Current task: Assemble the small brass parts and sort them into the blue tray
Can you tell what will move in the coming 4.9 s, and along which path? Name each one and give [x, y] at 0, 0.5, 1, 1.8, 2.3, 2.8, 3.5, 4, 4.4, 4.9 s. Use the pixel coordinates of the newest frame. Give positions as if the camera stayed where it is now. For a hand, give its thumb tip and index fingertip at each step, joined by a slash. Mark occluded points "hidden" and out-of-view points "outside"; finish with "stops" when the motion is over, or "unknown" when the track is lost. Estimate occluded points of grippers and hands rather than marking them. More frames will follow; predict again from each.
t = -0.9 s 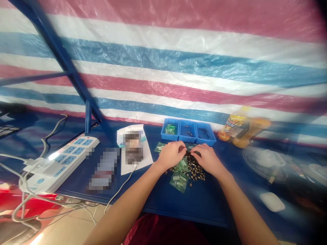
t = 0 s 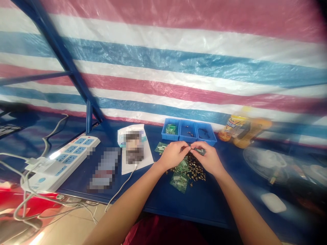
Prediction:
left hand: [189, 147]/[189, 152] [190, 145]/[191, 149] [186, 140]/[187, 145] [189, 144]/[190, 147] [193, 147]/[192, 150] [189, 143]/[191, 149] [188, 140]/[189, 147] [187, 145]/[188, 148] stops
right hand: [193, 150]/[191, 147] [194, 147]/[191, 151] [195, 147]/[194, 146] [195, 146]/[194, 145] [193, 149]/[193, 147] [195, 147]/[194, 147] [207, 138]/[208, 139] [200, 158]/[195, 157] [199, 159]/[192, 158] [195, 154]/[193, 154]

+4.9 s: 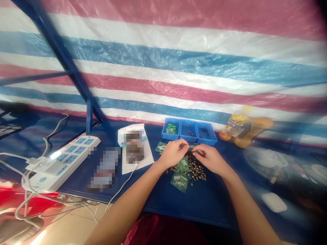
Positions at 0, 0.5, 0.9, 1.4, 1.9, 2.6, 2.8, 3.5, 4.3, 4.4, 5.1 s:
right hand: [195, 153]/[192, 153] [191, 151]/[191, 151] [192, 150]/[190, 147] [193, 148]/[192, 151] [193, 148]/[191, 149] [193, 149]/[191, 149] [192, 149]/[191, 148] [192, 149]/[191, 148] [194, 146]/[194, 156] [194, 145]/[195, 157] [193, 147]/[190, 146]

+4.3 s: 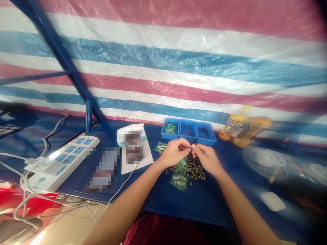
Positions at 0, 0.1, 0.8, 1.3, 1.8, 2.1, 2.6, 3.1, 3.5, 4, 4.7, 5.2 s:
small brass part: [192, 146] [192, 146] [191, 145] [207, 137] hidden hidden hidden hidden hidden hidden hidden hidden
small brass part: hidden hidden hidden hidden hidden hidden hidden [193, 148] [190, 147] [189, 146] [190, 145] [198, 142]
left hand: [191, 149]/[191, 149] [191, 149]/[191, 149] [190, 148]/[189, 149] [187, 141]/[186, 144] [184, 139]/[184, 143] [183, 143]/[184, 144] [185, 145]/[186, 147] [189, 147]/[189, 150] [189, 145]/[188, 154] [190, 144]/[189, 152] [190, 142]/[189, 151] [184, 146]/[186, 142]
right hand: [193, 146]/[194, 156] [194, 145]/[194, 157] [192, 147]/[190, 146] [209, 136]/[211, 148] [204, 138]/[208, 136] [204, 149]/[202, 149] [194, 155]/[198, 158] [195, 150]/[196, 152] [190, 151]/[191, 153] [191, 150]/[187, 150] [193, 147]/[191, 146] [199, 142]/[199, 152]

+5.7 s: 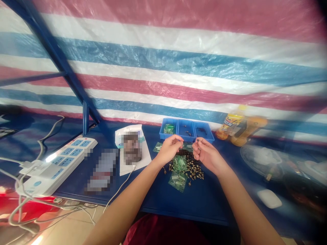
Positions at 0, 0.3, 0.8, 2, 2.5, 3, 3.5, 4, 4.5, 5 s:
small brass part: hidden hidden hidden [192, 151] [188, 150] [191, 147] [191, 146] [200, 141] hidden hidden
left hand: [182, 143]/[183, 142] [182, 143]/[183, 142] [180, 145]/[182, 144] [186, 147]/[187, 148] [188, 150]/[189, 152] [192, 154]/[192, 148] [191, 150]/[190, 142] [178, 136]/[183, 139] [182, 138]/[183, 142] [184, 142]/[184, 144]
right hand: [199, 142]/[199, 143] [200, 138]/[201, 145] [197, 148]/[196, 149] [193, 152]/[195, 155] [188, 153]/[188, 153] [192, 145]/[193, 150] [192, 145]/[192, 150] [201, 140]/[204, 148] [196, 143]/[198, 147] [201, 158]/[203, 157]

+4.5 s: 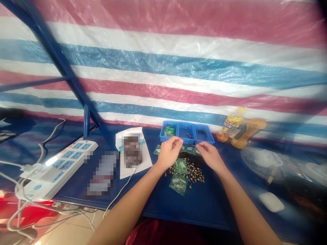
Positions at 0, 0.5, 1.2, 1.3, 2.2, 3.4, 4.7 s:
small brass part: hidden hidden [199, 157] [199, 157] [194, 148] [189, 149] [197, 145]
left hand: [182, 141]/[183, 144] [184, 144]/[184, 147] [184, 144]/[184, 146] [184, 144]/[185, 146] [186, 148]/[187, 149] [188, 151]/[188, 153] [186, 145]/[186, 149]
right hand: [196, 145]/[198, 150] [201, 161]/[203, 160] [200, 158]/[200, 161] [201, 157]/[201, 160] [196, 151]/[194, 151] [191, 148]/[191, 154] [198, 142]/[202, 152]

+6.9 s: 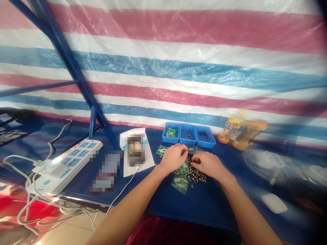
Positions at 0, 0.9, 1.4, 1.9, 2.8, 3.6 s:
small brass part: hidden [193, 157] [192, 152] [193, 149] [203, 143] hidden
left hand: [186, 152]/[188, 153] [188, 153]/[189, 153] [194, 158]/[194, 153] [193, 153]/[191, 156] [187, 146]/[187, 149] [188, 148]/[189, 150]
right hand: [194, 163]/[195, 165] [197, 156]/[192, 159] [194, 152]/[193, 152] [194, 148]/[194, 154] [203, 141]/[204, 151] [198, 162]/[208, 164]

